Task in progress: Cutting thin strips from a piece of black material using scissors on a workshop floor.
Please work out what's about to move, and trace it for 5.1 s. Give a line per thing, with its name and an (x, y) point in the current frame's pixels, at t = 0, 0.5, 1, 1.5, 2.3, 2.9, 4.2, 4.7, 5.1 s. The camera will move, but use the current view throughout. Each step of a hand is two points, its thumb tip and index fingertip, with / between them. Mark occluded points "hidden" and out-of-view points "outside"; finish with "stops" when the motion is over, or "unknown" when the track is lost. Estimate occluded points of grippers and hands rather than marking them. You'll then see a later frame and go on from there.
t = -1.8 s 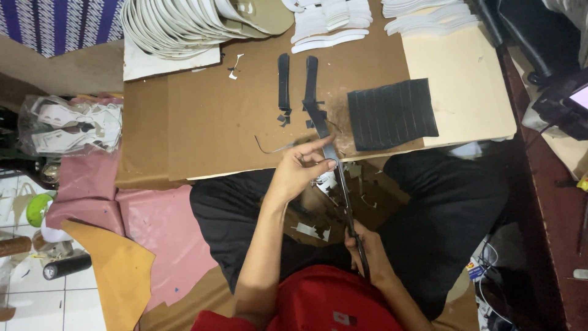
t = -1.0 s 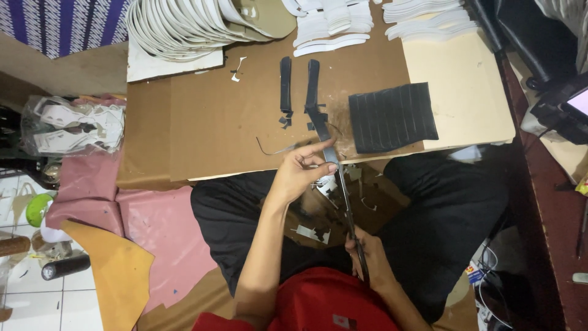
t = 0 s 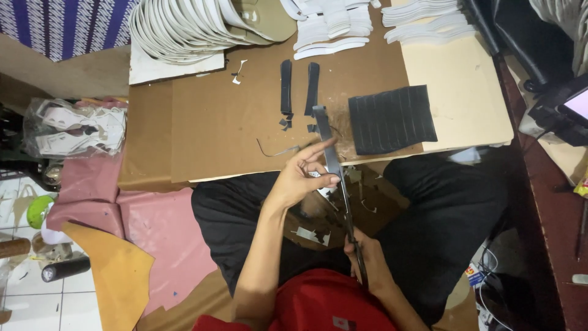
large black-handled scissors: (349, 222) (354, 218) (358, 212) (359, 196) (354, 195) (352, 199) (354, 204) (362, 210) (369, 181)
thin black strip: (328, 142) (322, 146) (326, 170) (334, 189) (331, 184) (338, 173) (331, 171) (328, 173) (312, 107)
left hand: (335, 182)/(334, 140) (321, 159)/(326, 146) (332, 167)/(332, 143) (343, 182)/(345, 160) (343, 163)/(338, 156) (342, 165)/(342, 170) (340, 177)/(342, 177) (332, 180)/(324, 184) (318, 100)/(312, 96)
right hand: (346, 245)/(346, 251) (354, 248)/(348, 252) (358, 241)/(346, 234) (359, 215)/(341, 206) (360, 216)/(343, 219) (359, 215)/(341, 222) (369, 220)/(344, 230) (364, 229)/(369, 240) (374, 190)/(365, 212)

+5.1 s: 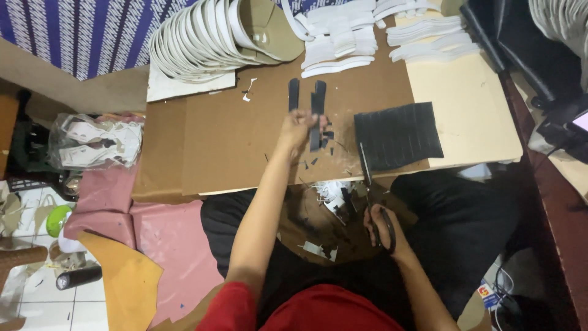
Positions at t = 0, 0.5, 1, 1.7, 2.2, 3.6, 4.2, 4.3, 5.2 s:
large black-handled scissors: (371, 193) (370, 195) (389, 186) (374, 197) (367, 192) (364, 189) (362, 185) (362, 184) (361, 178)
black sheet with marked lines: (398, 136) (398, 136) (398, 136) (389, 129) (384, 127) (381, 119) (381, 121) stops
thin black strip: (316, 121) (322, 105) (320, 101) stops
left hand: (321, 115)/(316, 111) (322, 102)/(313, 102) (368, 135)/(357, 110) (353, 145)/(354, 127) (352, 145)/(352, 130) (353, 151)/(353, 130) stops
right hand: (375, 202)/(367, 224) (376, 203)/(366, 226) (384, 199)/(375, 213) (367, 207)/(368, 211) (366, 214)/(367, 205) (363, 192)/(360, 213) (362, 189)/(359, 211) (360, 188)/(359, 212) (360, 182)/(358, 209)

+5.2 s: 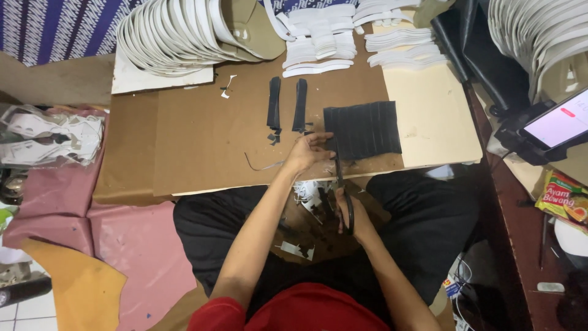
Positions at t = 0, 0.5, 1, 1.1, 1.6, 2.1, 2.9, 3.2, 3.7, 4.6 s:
large black-handled scissors: (341, 182) (339, 182) (339, 176) (339, 176) (340, 175) (341, 175) (342, 171) (341, 170) (342, 162) (388, 136)
black sheet with marked lines: (362, 131) (360, 130) (362, 134) (362, 134) (364, 137) (363, 137) (364, 141) (363, 140) (365, 136) (377, 134)
left hand: (335, 157)/(332, 137) (333, 152)/(327, 133) (334, 154)/(329, 135) (334, 154)/(328, 135) (334, 149)/(327, 130) (334, 150)/(328, 130) (331, 143)/(324, 124) (332, 142)/(324, 123) (333, 144)/(325, 124) (338, 160)/(338, 148)
right hand: (340, 186)/(338, 213) (337, 188)/(336, 215) (340, 180)/(337, 208) (338, 180)/(336, 209) (336, 176)/(335, 205) (335, 175)/(335, 203) (338, 169)/(336, 197) (335, 168)/(336, 198) (336, 159)/(331, 176) (352, 161)/(359, 158)

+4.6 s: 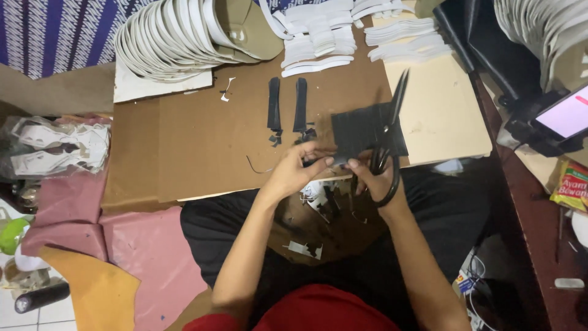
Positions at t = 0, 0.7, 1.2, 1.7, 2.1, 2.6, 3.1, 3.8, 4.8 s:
large black-handled scissors: (388, 136) (393, 135) (355, 194) (348, 200) (349, 201) (353, 216) (352, 218) (355, 224) (353, 205)
thin black strip: (329, 161) (326, 171) (325, 164) (327, 177) (324, 176) (319, 180) (319, 180) (314, 177) (316, 147)
left hand: (335, 163)/(336, 151) (339, 191)/(337, 180) (323, 164)/(332, 172) (336, 171)/(342, 177) (337, 172)/(341, 180) (333, 185)/(335, 188) (333, 188)/(337, 191) (326, 191)/(323, 189) (339, 173)/(327, 151)
right hand: (350, 163)/(359, 160) (348, 171)/(363, 162) (345, 214)/(339, 216) (359, 238)/(330, 222) (363, 236)/(339, 229) (373, 254)/(350, 245) (376, 252)/(347, 244) (377, 253)/(360, 257) (364, 235)/(338, 232)

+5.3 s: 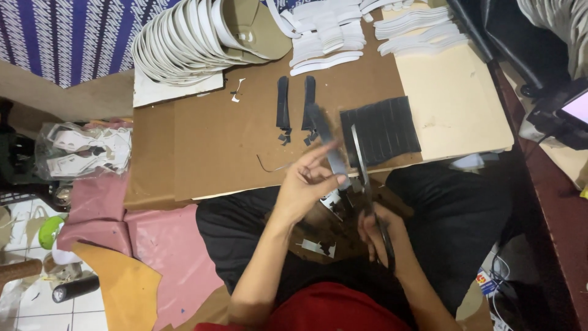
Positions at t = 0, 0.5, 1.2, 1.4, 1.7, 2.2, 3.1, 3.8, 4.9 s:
large black-handled scissors: (367, 191) (387, 167) (410, 147) (401, 141) (380, 148) (348, 208) (347, 210) (382, 158) (394, 134)
thin black strip: (330, 145) (341, 186) (350, 192) (345, 186) (338, 180) (313, 164) (315, 173) (313, 177) (281, 101)
left hand: (341, 183)/(338, 143) (347, 186)/(352, 177) (328, 218)/(347, 215) (341, 215)/(337, 196) (342, 180)/(339, 175) (313, 162)/(316, 162) (321, 167)/(321, 173) (297, 167)/(298, 169) (280, 95)/(276, 99)
right hand: (369, 218)/(362, 230) (349, 196)/(364, 188) (366, 179)/(381, 174) (354, 177)/(377, 172) (340, 180)/(360, 177) (349, 238)/(345, 227) (351, 239)/(353, 240) (337, 176)/(354, 175) (358, 159)/(375, 158)

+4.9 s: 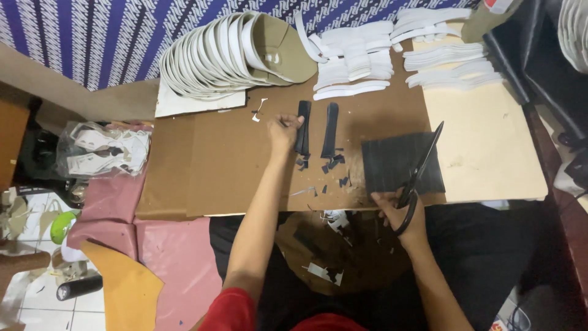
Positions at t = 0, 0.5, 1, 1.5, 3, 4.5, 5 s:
large black-handled scissors: (416, 175) (422, 180) (423, 205) (398, 237) (379, 236) (375, 223) (374, 214)
left hand: (301, 119)/(296, 122) (315, 124)/(298, 118) (338, 141)/(330, 138) (370, 185)/(361, 177) (370, 192)/(369, 169) (370, 194)/(369, 169) (368, 192)/(365, 169)
right hand: (377, 196)/(395, 196) (381, 198)/(397, 199) (409, 214)/(410, 223) (392, 259)/(395, 256) (375, 249)/(372, 271) (371, 226)/(368, 255) (373, 220)/(366, 247)

